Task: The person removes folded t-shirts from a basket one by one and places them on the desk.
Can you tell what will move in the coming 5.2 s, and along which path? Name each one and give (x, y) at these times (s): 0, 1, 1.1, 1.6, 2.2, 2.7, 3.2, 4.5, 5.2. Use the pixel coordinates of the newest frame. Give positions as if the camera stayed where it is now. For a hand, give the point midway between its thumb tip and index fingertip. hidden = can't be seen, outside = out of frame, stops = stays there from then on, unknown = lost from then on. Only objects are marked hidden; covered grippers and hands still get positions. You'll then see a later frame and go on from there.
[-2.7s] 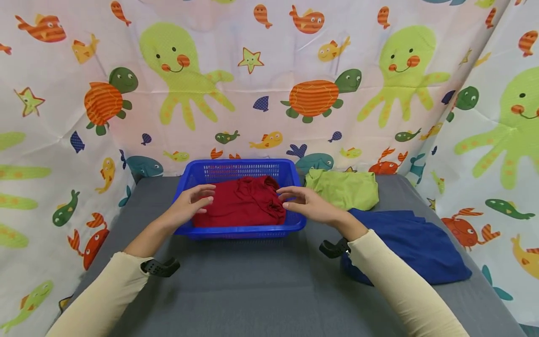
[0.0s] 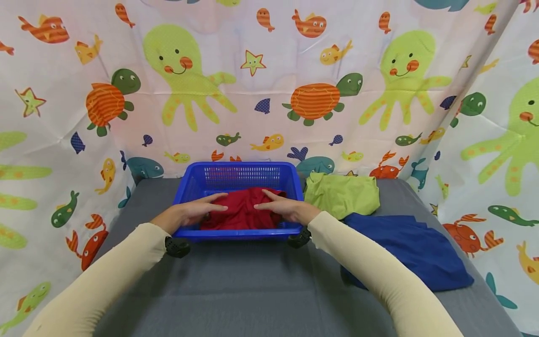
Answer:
folded red t-shirt: (242, 210) (238, 208) (238, 207) (239, 198) (247, 194) (254, 192) (262, 196) (289, 215) (329, 239)
left hand: (230, 200) (228, 198) (227, 198) (225, 182) (228, 177) (231, 173) (238, 179) (259, 196) (291, 224)
right hand: (261, 198) (262, 198) (261, 197) (266, 181) (277, 174) (288, 170) (297, 174) (322, 190) (364, 215)

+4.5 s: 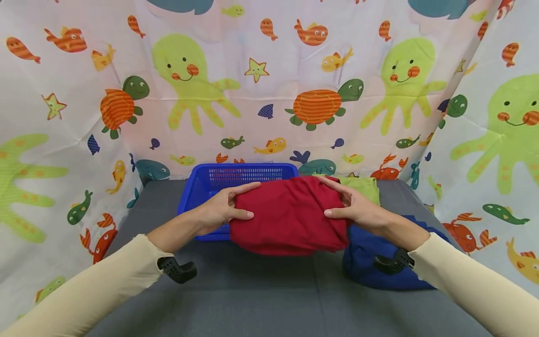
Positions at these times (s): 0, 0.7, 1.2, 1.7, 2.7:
folded red t-shirt: (289, 216) (327, 240) (356, 272) (331, 276) (308, 277)
left hand: (260, 198) (290, 225) (313, 255) (294, 265) (272, 267)
right hand: (321, 193) (361, 217) (386, 246) (360, 254) (340, 259)

